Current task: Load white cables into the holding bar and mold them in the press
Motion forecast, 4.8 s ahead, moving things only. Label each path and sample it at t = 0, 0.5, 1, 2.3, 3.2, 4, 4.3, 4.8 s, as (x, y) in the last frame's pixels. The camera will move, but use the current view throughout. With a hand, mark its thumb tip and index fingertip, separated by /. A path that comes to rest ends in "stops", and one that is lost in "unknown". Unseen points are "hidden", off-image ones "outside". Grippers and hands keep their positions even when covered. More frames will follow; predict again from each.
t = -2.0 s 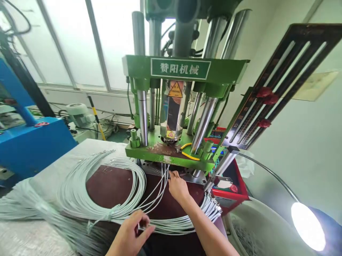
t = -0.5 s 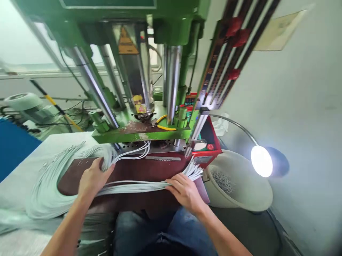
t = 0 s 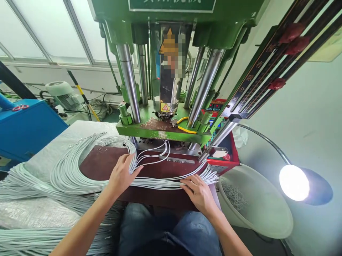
bunch of four white cables: hidden (165, 177) (160, 170) (159, 175) (157, 175) (205, 208) (204, 211) (189, 206)
large tied coil of white cables: (104, 186) (112, 181) stops
left hand: (140, 167)/(136, 155) (148, 181)/(147, 186) (148, 170)/(144, 178) (143, 184)/(140, 185) (146, 184)/(143, 182) (207, 220)/(202, 231) (212, 215)/(207, 226) (196, 197)/(195, 199)
right hand: (182, 185)/(179, 184) (181, 176)/(180, 174) (176, 176)/(174, 170) (179, 176)/(175, 175) (170, 176)/(170, 178) (204, 181)/(198, 178) (204, 183)/(185, 192) (180, 167)/(179, 163)

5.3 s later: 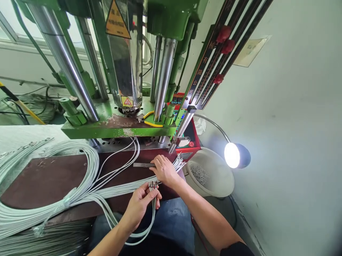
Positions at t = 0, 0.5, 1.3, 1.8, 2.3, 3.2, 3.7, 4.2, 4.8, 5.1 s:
metal holding bar: (147, 165) (164, 178) (158, 175) (163, 177) (163, 178) (159, 176) (163, 175) (162, 174) (160, 176) (159, 176)
bunch of four white cables: (153, 201) (159, 202) (159, 203) (161, 202) (160, 204) stops
left hand: (160, 190)/(159, 191) (170, 190)/(165, 204) (171, 189)/(165, 201) (167, 188)/(165, 193) (171, 190)/(164, 198) (169, 188)/(163, 198) (161, 184)/(162, 182) (161, 183)/(161, 189) (165, 185)/(159, 192) (165, 184)/(159, 192)
right hand: (151, 169)/(152, 166) (161, 175)/(156, 172) (159, 176)/(154, 170) (164, 177)/(158, 172) (164, 179)/(158, 173) (161, 178)/(155, 171) (166, 176)/(159, 172) (164, 176)/(157, 169) (163, 177)/(157, 169) (162, 177)/(156, 172)

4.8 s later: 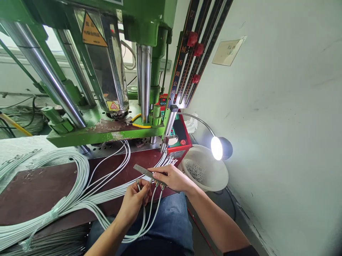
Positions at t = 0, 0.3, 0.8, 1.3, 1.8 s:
left hand: (153, 183)/(149, 191) (154, 182)/(149, 191) (145, 180)/(144, 179) (147, 182)/(148, 185) (150, 182)/(147, 187)

